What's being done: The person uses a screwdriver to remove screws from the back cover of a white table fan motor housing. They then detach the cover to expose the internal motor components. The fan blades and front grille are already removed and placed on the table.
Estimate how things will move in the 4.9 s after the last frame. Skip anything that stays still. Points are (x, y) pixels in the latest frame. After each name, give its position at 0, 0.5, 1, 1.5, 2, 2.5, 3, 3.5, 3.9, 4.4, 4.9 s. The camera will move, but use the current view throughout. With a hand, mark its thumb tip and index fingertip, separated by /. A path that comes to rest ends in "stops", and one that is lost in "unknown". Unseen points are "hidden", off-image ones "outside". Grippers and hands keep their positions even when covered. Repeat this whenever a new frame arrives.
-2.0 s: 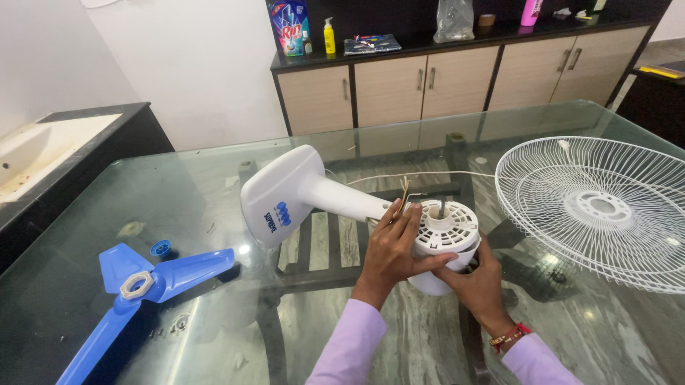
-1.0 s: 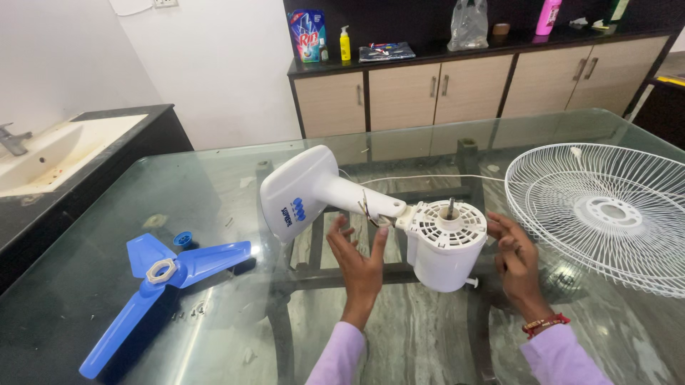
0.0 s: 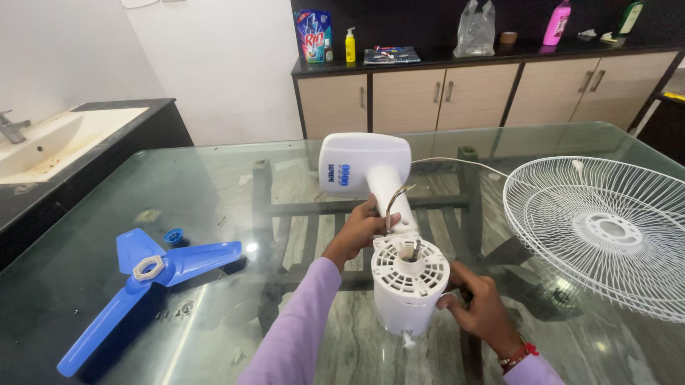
white table fan body: (392, 209) (404, 222) (406, 231) (396, 234) (401, 233) (421, 252) (403, 253) (407, 257) (404, 251) stops
white slotted motor cover: (410, 265) (361, 273) (348, 270) (338, 267) (335, 265) (322, 242) (315, 239) (321, 240) (319, 233) stops
green-handled screwdriver: (454, 293) (435, 340) (456, 306) (443, 255) (410, 258) (417, 284) (437, 242) (376, 208) (388, 205) (399, 214) (387, 219)
left hand: (398, 218)/(390, 207) (394, 224)/(402, 204) (336, 214)/(344, 210) (383, 322)/(294, 262) (360, 301)/(296, 249) (325, 286)/(296, 212) (347, 280)/(269, 218) (350, 260)/(286, 221) (348, 250)/(289, 220) stops
right hand: (435, 298)/(443, 264) (398, 346)/(398, 289) (421, 301)/(422, 265) (428, 250)/(425, 231) (415, 257)/(383, 222) (411, 281)/(403, 240) (420, 259)/(421, 226) (385, 230)/(379, 199) (393, 212)/(388, 200) (390, 218)/(391, 213) (385, 223)/(385, 214)

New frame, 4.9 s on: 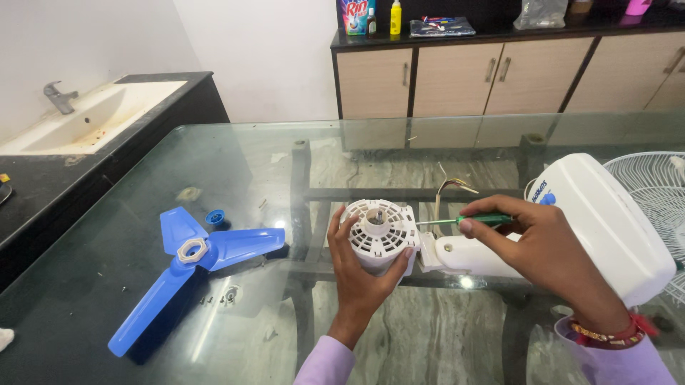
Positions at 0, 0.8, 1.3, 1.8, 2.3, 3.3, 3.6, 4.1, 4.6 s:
green-handled screwdriver: (464, 220) (458, 222) (453, 221) (446, 218) (445, 218) (445, 231) (445, 231) (450, 233) (485, 226)
right hand: (464, 226)/(461, 215) (462, 222)/(459, 213) (468, 220)/(451, 209) (461, 223)/(445, 212) (455, 213)/(447, 204) (484, 230)/(463, 225) (484, 231)/(462, 223) (483, 240)/(462, 225) (497, 236)/(483, 218)

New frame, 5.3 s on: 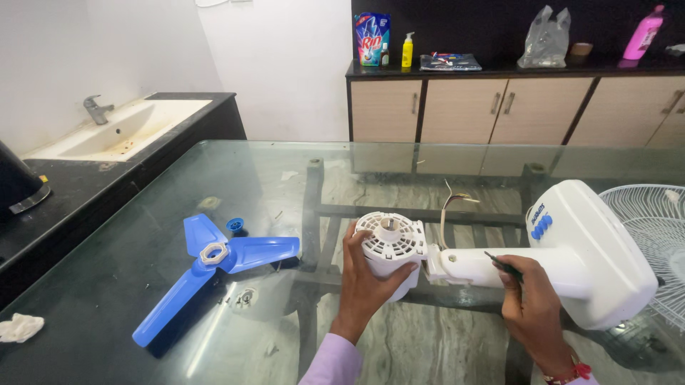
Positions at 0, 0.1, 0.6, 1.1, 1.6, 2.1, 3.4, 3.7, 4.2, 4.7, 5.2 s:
white table fan body: (479, 266) (479, 268) (476, 265) (476, 265) (479, 264) (481, 271) (483, 283) (482, 278) (476, 276) stops
white slotted motor cover: (391, 236) (390, 238) (386, 237) (386, 237) (386, 237) (398, 248) (401, 266) (400, 265) (395, 258) stops
green-handled screwdriver: (505, 267) (504, 272) (513, 274) (517, 309) (509, 307) (510, 311) (483, 237) (473, 223) (464, 240) (468, 226) (455, 228)
left hand: (416, 267)/(369, 230) (415, 272)/(361, 225) (332, 262)/(318, 248) (347, 226)/(354, 214) (395, 189)/(384, 189) (412, 246)/(394, 219) (418, 270)/(397, 231) (421, 270)/(393, 223) (415, 263)/(385, 224) stops
right hand: (504, 271)/(504, 258) (503, 276)/(504, 262) (497, 277)/(505, 260) (503, 274)/(501, 260) (504, 276)/(503, 245) (500, 280)/(499, 250) (481, 247)/(487, 239) (469, 231)/(466, 216) (463, 248)/(460, 230) (471, 230)/(477, 223) (464, 234)/(462, 221)

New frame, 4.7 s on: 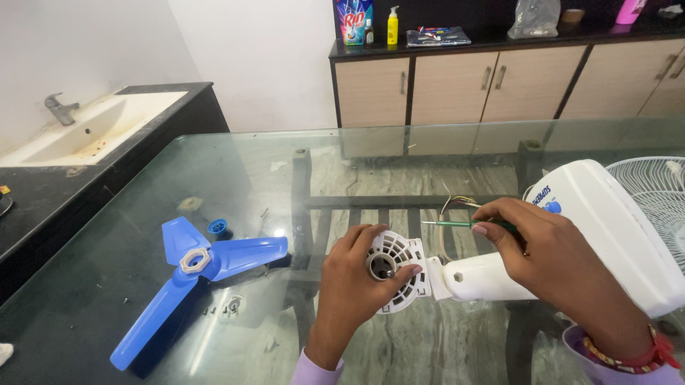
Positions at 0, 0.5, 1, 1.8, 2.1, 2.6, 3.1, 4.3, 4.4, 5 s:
white table fan body: (484, 278) (482, 278) (479, 281) (483, 288) (483, 294) (530, 283) (473, 295) stops
white slotted motor cover: (393, 271) (394, 270) (393, 272) (394, 274) (393, 275) (396, 277) (400, 280) stops
green-handled screwdriver: (473, 225) (459, 229) (452, 232) (442, 238) (432, 242) (421, 264) (440, 245) (430, 244) stops
left hand: (416, 271)/(382, 230) (416, 271)/(384, 230) (417, 271)/(385, 231) (416, 275)/(385, 233) (416, 278)/(385, 236) (428, 317)/(384, 236) (428, 337)/(388, 235) (415, 312)/(400, 247) stops
right hand: (477, 230)/(483, 220) (469, 237)/(466, 221) (463, 235)/(453, 219) (486, 249)/(453, 233) (468, 245)/(457, 237) (457, 278)/(434, 261) (485, 261)/(452, 237) (471, 257)/(443, 240) stops

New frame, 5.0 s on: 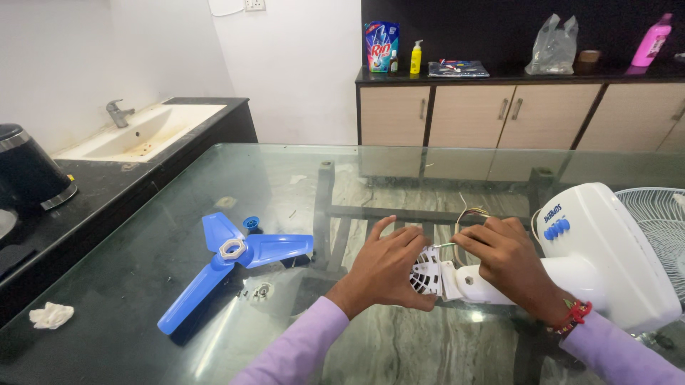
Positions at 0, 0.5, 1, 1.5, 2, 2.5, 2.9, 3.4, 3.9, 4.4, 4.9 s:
white table fan body: (482, 287) (486, 283) (487, 287) (526, 279) (530, 276) (526, 270) (531, 271) (498, 270) (499, 262) (511, 262) (506, 262)
white slotted motor cover: (423, 271) (422, 270) (423, 272) (421, 268) (407, 261) (408, 257) (408, 255) (407, 239) (415, 234) stops
green-handled screwdriver: (447, 245) (467, 228) (463, 271) (453, 281) (455, 267) hidden hidden hidden (520, 282) (564, 290) (602, 356)
left hand: (433, 301)/(422, 246) (432, 300)/(421, 248) (432, 301)/(420, 248) (437, 310)/(418, 244) (413, 320)/(377, 213) (423, 296)/(380, 224) (424, 293)/(383, 221) (421, 281)/(377, 213) (427, 268)/(385, 209) (417, 269)/(368, 213) (360, 248)/(368, 247)
right hand: (483, 252)/(456, 238) (502, 233)/(482, 223) (449, 292)/(434, 239) (435, 305)/(433, 244) (433, 295)/(431, 239) (439, 285)/(427, 240) (438, 285)/(427, 235) (504, 303)/(495, 249) (516, 286)/(503, 237) (557, 302)/(563, 276) (592, 362)/(596, 342)

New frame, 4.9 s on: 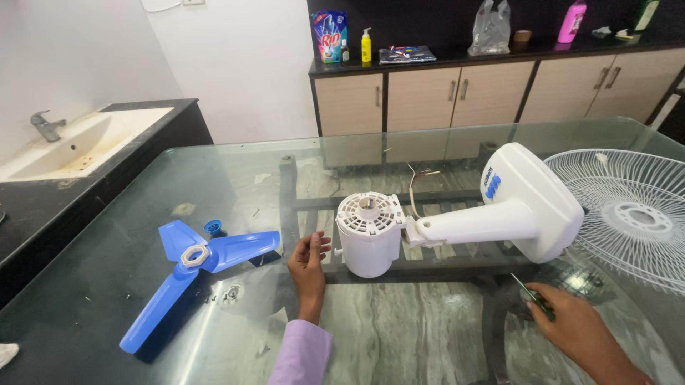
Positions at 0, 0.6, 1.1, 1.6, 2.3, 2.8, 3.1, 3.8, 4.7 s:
white table fan body: (454, 227) (454, 227) (454, 227) (454, 227) (454, 227) (454, 227) (445, 214) (453, 219) (453, 219)
left hand: (315, 236)/(323, 234) (322, 237)/(324, 230) (318, 240)/(319, 231) (309, 241)/(315, 235) (286, 203)/(308, 194) (363, 243)/(334, 179) (370, 250)/(336, 179) (373, 245)/(336, 185) (372, 242)/(328, 184)
right hand: (528, 305)/(530, 287) (531, 303)/(538, 289) (463, 238)/(466, 226) (412, 185)/(412, 180) (407, 189)/(400, 192) (400, 200)/(395, 189) (384, 238)/(389, 191) stops

